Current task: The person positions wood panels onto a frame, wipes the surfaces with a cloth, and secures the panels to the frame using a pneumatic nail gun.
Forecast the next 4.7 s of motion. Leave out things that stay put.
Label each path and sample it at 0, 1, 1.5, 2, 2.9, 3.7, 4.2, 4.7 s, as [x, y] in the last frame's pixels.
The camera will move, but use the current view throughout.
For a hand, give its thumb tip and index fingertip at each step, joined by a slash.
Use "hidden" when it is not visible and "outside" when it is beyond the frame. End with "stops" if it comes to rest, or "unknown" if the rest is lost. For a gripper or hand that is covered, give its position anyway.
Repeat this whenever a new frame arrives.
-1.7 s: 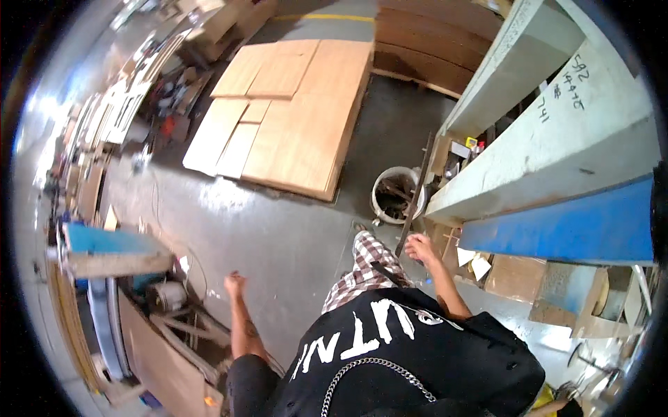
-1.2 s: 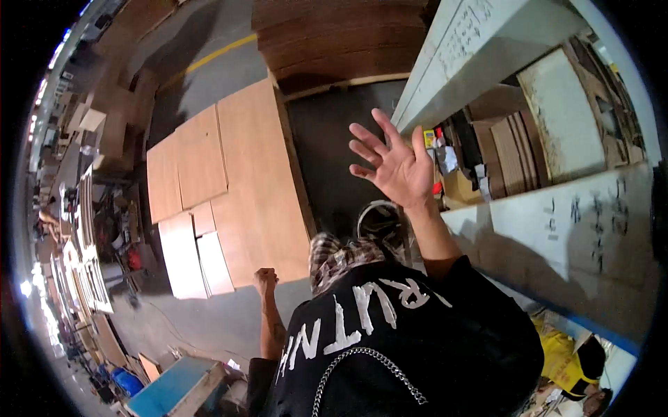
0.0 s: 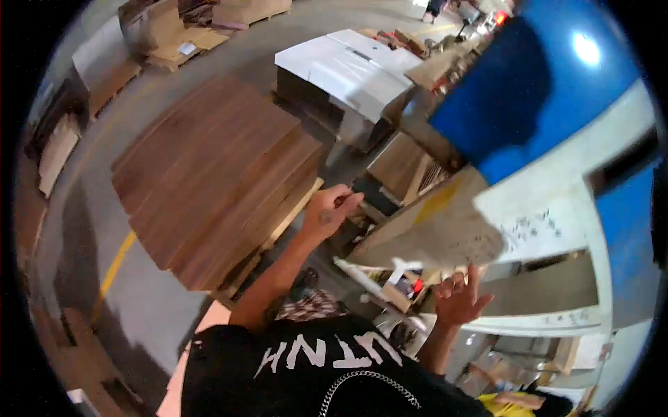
left hand: [358, 196]/[350, 201] [432, 66]/[451, 48] [429, 63]/[443, 41] [366, 128]/[373, 129] [368, 281]/[367, 278] [482, 353]/[480, 353] [491, 329]/[489, 327] [518, 321]/[518, 319]
right hand: [492, 295]/[473, 261] [405, 334]/[406, 311] [374, 317]/[374, 308] [362, 307]/[359, 299] outside outside [471, 403]/[468, 400] [469, 384]/[467, 384]

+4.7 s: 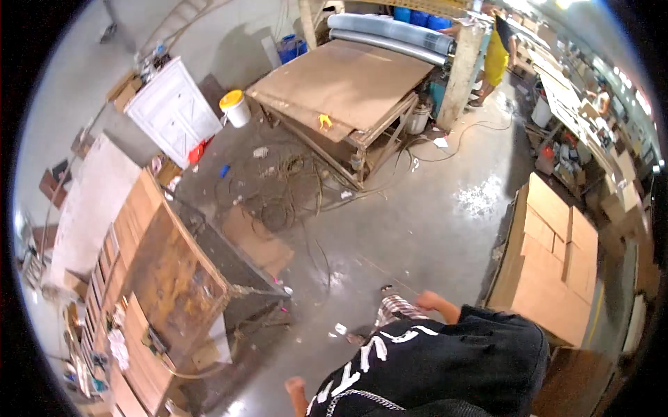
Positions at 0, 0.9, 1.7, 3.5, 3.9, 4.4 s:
short wood veneer panel: hidden [411, 40] [391, 45] [338, 47] [254, 89] [206, 149]
long wood veneer panel: hidden hidden [344, 55] [281, 110] [382, 357] outside
left hand: [305, 379]/[303, 381] [334, 232]/[336, 237] [334, 71]/[337, 76] [390, 157]/[374, 166] [452, 321]/[446, 327] outside
right hand: [416, 308]/[417, 306] [429, 149]/[425, 152] [413, 74]/[409, 76] [368, 66]/[366, 62] [314, 77]/[306, 79] [267, 127]/[258, 126]

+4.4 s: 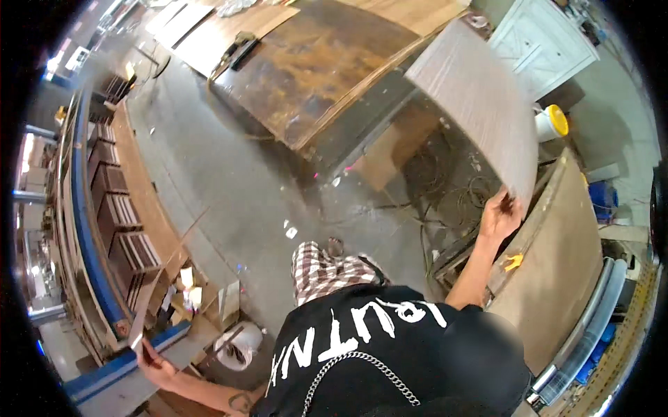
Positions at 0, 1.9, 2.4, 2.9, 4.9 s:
short wood veneer panel: [485, 104] outside outside outside outside
long wood veneer panel: [157, 287] outside [387, 4] [521, 51] outside
left hand: [139, 353]/[138, 345] outside [518, 6]/[519, 12] [587, 30]/[591, 36] outside
right hand: [515, 201]/[518, 184] outside outside outside outside

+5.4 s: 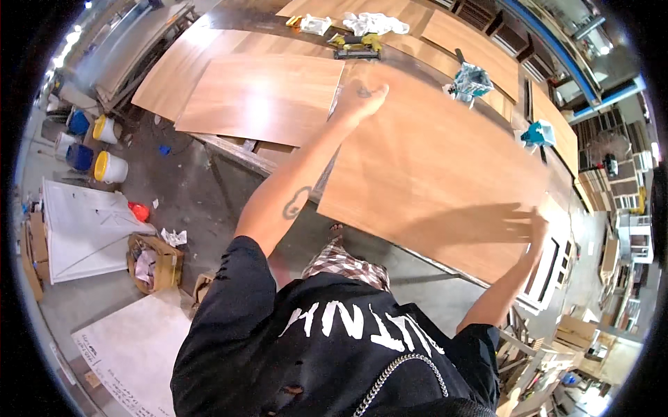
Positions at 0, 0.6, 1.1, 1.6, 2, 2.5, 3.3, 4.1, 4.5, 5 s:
short wood veneer panel: [261, 99] [261, 99] [261, 99] [220, 87] [202, 64] stops
long wood veneer panel: [428, 172] [405, 171] [405, 171] [405, 171] [405, 171] [405, 171] [415, 189] [325, 140] [316, 125] [316, 125]
short wooden frame: [256, 144] [256, 144] [256, 144] [219, 130] [181, 105] stops
long wooden frame: [407, 248] hidden hidden hidden hidden hidden [405, 197] [320, 154] [296, 182] [296, 182]
left hand: [387, 88]/[369, 94] [253, 197]/[254, 198] [216, 172]/[225, 177] [192, 129]/[206, 136] [192, 134]/[204, 140] [256, 169]/[264, 174] [292, 197]/[296, 194] [211, 155]/[225, 159] [209, 145]/[214, 145] [425, 229]/[418, 218]
right hand: [532, 209]/[535, 214] [404, 140]/[403, 134] [378, 108]/[383, 113] [311, 87]/[323, 94] [271, 74]/[285, 74] [455, 250]/[470, 256] [492, 259]/[493, 251] [433, 201]/[442, 200] [424, 210]/[438, 208] [550, 319]/[551, 322]

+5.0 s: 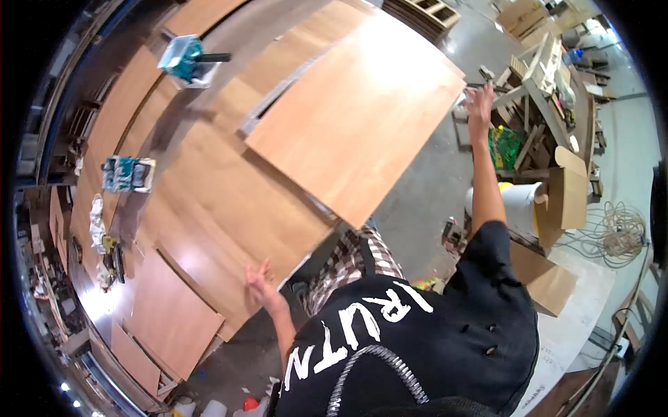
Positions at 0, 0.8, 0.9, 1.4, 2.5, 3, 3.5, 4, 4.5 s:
medium wood veneer panel: [360, 115] [378, 109] [357, 118] [276, 194] [248, 207] stops
medium wooden frame: [277, 99] [304, 80] [277, 95] [206, 170] [179, 208] stops
white cloth: [97, 222] [97, 222] [97, 222] [97, 222] [98, 218] [76, 304] [201, 390] [275, 324] [372, 273]
left hand: [251, 278]/[249, 263] [320, 230]/[310, 222] [311, 238]/[300, 232] [242, 310]/[243, 297] [261, 413]/[269, 411] [170, 410]/[164, 404] [185, 388]/[181, 377] [240, 291]/[255, 283] [365, 205]/[380, 209]
right hand: [481, 92]/[490, 84] [479, 91]/[476, 79] [484, 90]/[476, 83] [429, 112]/[424, 106] [107, 216]/[108, 198] [82, 276]/[81, 274] [201, 404]/[183, 389] [287, 311]/[275, 284] [368, 260]/[360, 218]

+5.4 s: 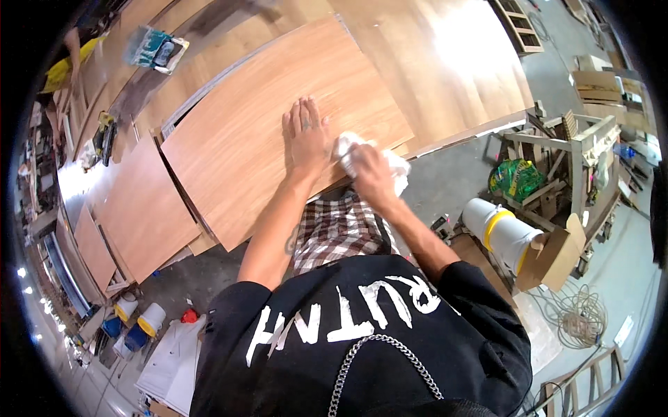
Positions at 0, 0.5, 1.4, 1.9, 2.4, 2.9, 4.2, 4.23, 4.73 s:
white cloth: [371, 162] [379, 164] [371, 153] [361, 133] [370, 111] [363, 179] [171, 330] [168, 330] [105, 332]
left hand: [329, 119]/[311, 98] [330, 120]/[314, 98] [334, 119]/[322, 97] [335, 117]/[325, 95] [341, 125]/[329, 96] [335, 126]/[319, 96] [205, 283]/[216, 274] [205, 286]/[218, 277] [138, 296]/[138, 281]
right hand: [361, 168]/[357, 153] [370, 165]/[364, 153] [383, 140]/[382, 125] [386, 107]/[385, 90] [395, 83]/[388, 70] [394, 153]/[391, 138] [221, 294]/[188, 280] [217, 291]/[182, 278] [137, 276]/[124, 245]

